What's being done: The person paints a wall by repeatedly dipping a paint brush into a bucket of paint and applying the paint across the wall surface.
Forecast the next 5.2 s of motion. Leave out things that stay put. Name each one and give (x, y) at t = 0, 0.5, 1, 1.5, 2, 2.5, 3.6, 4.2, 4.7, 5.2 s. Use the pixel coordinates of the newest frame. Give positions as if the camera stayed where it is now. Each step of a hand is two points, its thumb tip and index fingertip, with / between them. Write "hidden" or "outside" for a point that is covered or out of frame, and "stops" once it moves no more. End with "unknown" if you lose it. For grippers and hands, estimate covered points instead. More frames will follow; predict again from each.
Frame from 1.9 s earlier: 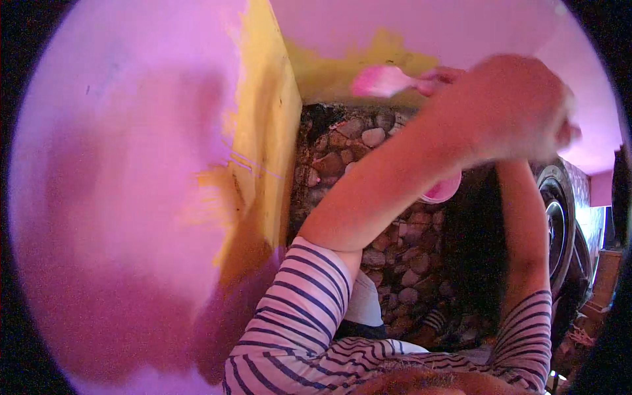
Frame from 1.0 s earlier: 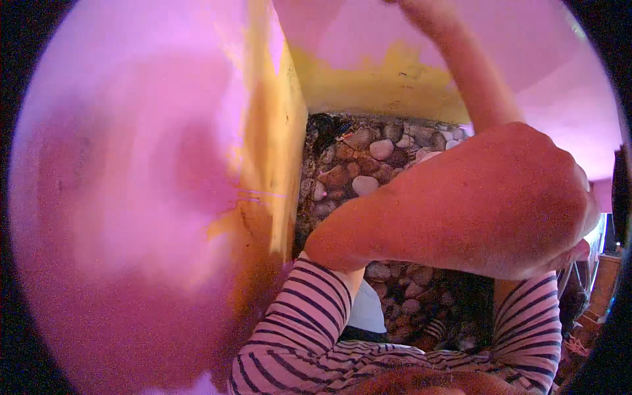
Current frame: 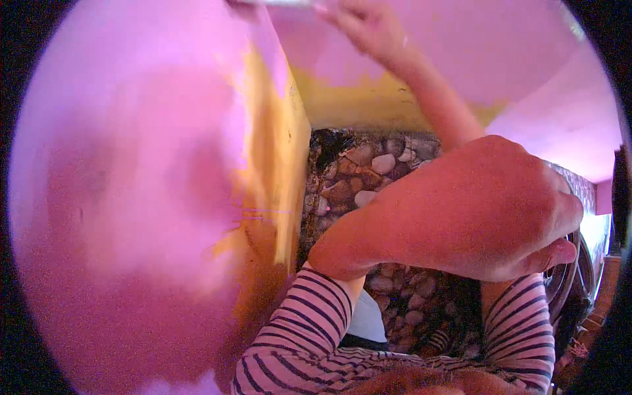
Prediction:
white paint brush with pink-coated bristles: (281, 3) outside (274, 17) (291, 54) (304, 83) (470, 162) (442, 198) (438, 167) (298, 102) (283, 95)
left hand: (547, 262)/(543, 232) (553, 277)/(546, 244) (546, 293)/(534, 258) (545, 290)/(537, 257) (554, 284)/(549, 258) (478, 305)/(466, 298) (452, 305)/(455, 300) stops
right hand: (325, 13)/(325, 12) outside (316, 50)/(311, 37) outside (331, 97)/(324, 82) (493, 164)/(493, 154) (451, 196)/(455, 194) (472, 167)/(465, 165) (334, 94)/(341, 103) (327, 98)/(333, 119)

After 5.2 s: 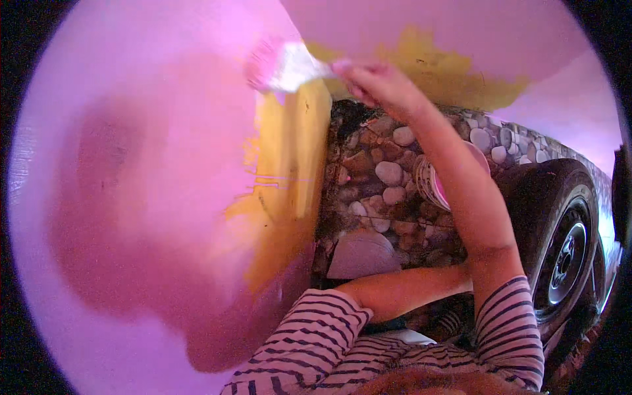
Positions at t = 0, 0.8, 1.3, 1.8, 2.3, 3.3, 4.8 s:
white paint brush with pink-coated bristles: (298, 67) (279, 53) (299, 92) (288, 80) (310, 54) (308, 29) (459, 172)
right hand: (341, 69)/(349, 89) (333, 49)/(327, 56) (329, 76)/(331, 75) (336, 76)/(330, 82) (334, 39)/(342, 43) (368, 37)/(372, 46) (466, 161)/(475, 159)

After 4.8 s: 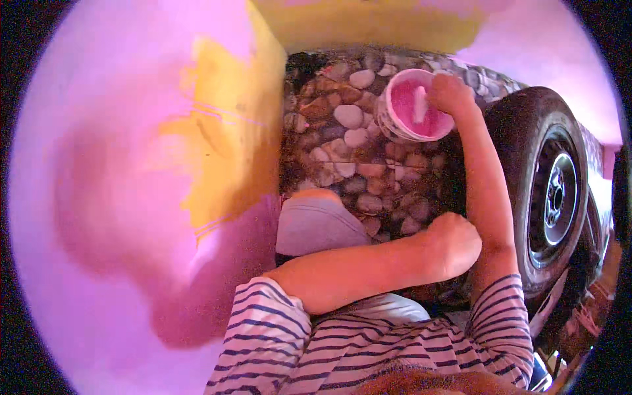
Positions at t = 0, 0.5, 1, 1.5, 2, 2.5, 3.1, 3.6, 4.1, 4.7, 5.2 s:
white paint brush with pink-coated bristles: (422, 103) (442, 101) (329, 69) (223, 35) (277, 85) (202, 9) (242, 31) (274, 102) (186, 48) (258, 106) (243, 92)
left hand: (460, 255)/(454, 252) (523, 201)/(516, 190) (523, 203)/(522, 190) (524, 198)/(525, 182) (518, 191)/(521, 177) (512, 188)/(514, 177) (508, 187)/(510, 176) (511, 193)/(513, 183) (518, 197)/(520, 188) (523, 201)/(523, 191) (521, 202)/(523, 193)
right hand: (427, 90)/(437, 90) (461, 100)/(467, 101) (372, 70)/(368, 69) (262, 26)/(268, 30) (298, 82)/(298, 80) (251, 8)/(256, 19) (257, 32)/(267, 29) (291, 111)/(294, 112) (240, 55)/(245, 58) (275, 108)/(287, 105) (268, 103)/(270, 101)

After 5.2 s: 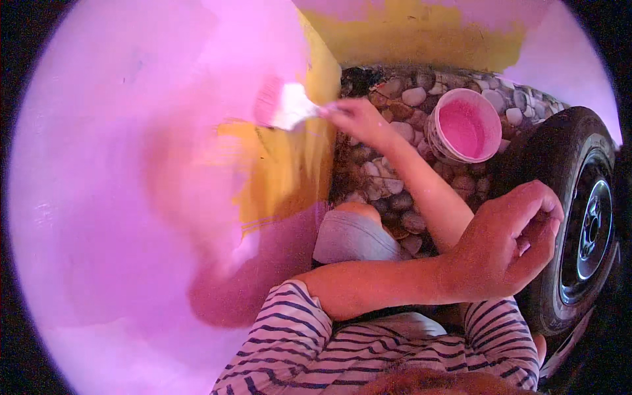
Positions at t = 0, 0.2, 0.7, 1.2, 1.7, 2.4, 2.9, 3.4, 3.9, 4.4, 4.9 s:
white paint brush with pink-coated bristles: (294, 107) (328, 127) (192, 48) (290, 103) (202, 11) (328, 111) (301, 97) (393, 102) (483, 111) (461, 126) (456, 126)
left hand: (542, 223)/(544, 214) (542, 228)/(545, 219) (545, 261)/(551, 254) (543, 249)/(549, 243) (535, 264)/(546, 257) (545, 257)/(549, 248) (534, 247)/(538, 238) (529, 245)/(534, 231) (533, 272)/(537, 265) (537, 298)/(546, 286) (537, 288)/(546, 278)
right hand: (317, 118)/(320, 117) (340, 129)/(348, 128) (238, 13)/(245, 12) (323, 98)/(328, 100) outside (343, 104)/(349, 105) (327, 101)/(332, 106) (423, 127)/(418, 122) (508, 138)/(500, 129) (470, 112)/(475, 118) (454, 110)/(463, 115)

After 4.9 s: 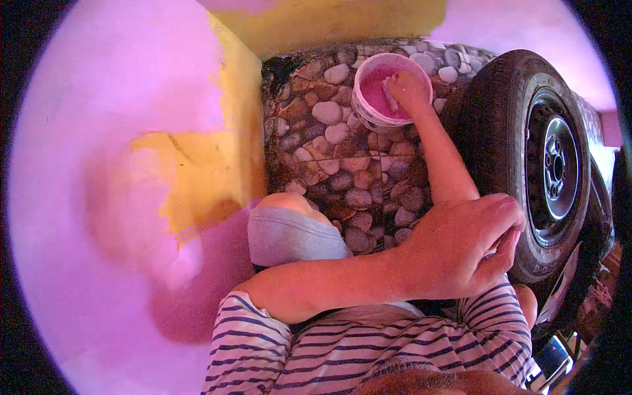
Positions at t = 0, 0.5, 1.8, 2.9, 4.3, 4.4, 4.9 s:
white paint brush with pink-coated bristles: (391, 93) (394, 84) (250, 139) (232, 135) (248, 131) (240, 146) (152, 127)
right hand: (386, 76)/(398, 80) (399, 68)/(406, 72) (283, 120)/(273, 123) (250, 126)/(245, 126) (270, 117)/(262, 120) (269, 118)/(263, 121) (194, 107)/(185, 117)

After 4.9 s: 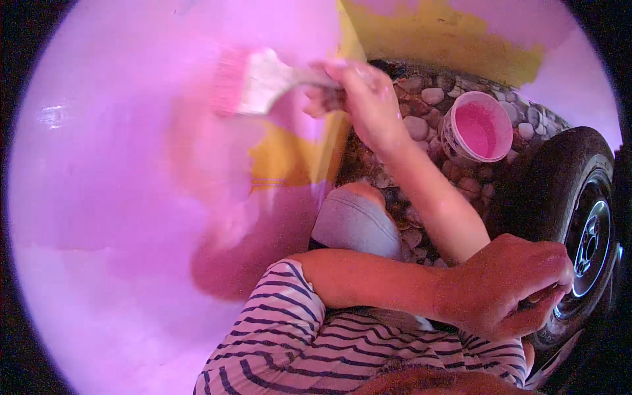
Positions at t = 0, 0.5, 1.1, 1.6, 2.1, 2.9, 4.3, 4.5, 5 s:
white paint brush with pink-coated bristles: (269, 80) (352, 127) (355, 121) (288, 78) (313, 108) (475, 130) (488, 126) (483, 130) (494, 124)
left hand: (542, 289)/(544, 279) (542, 292)/(547, 280) (540, 282)/(544, 269) (544, 277)/(546, 263) (538, 276)/(545, 265) (533, 296)/(544, 284) (557, 194)/(556, 190) (564, 244)/(564, 233) (555, 271)/(553, 256)
right hand: (318, 79)/(301, 85) (369, 123)/(365, 123) (372, 114)/(367, 116) (356, 71)/(337, 72) (343, 99)/(338, 98) (481, 117)/(488, 123) (495, 117)/(499, 129) (486, 118)/(494, 127) (509, 108)/(515, 115)

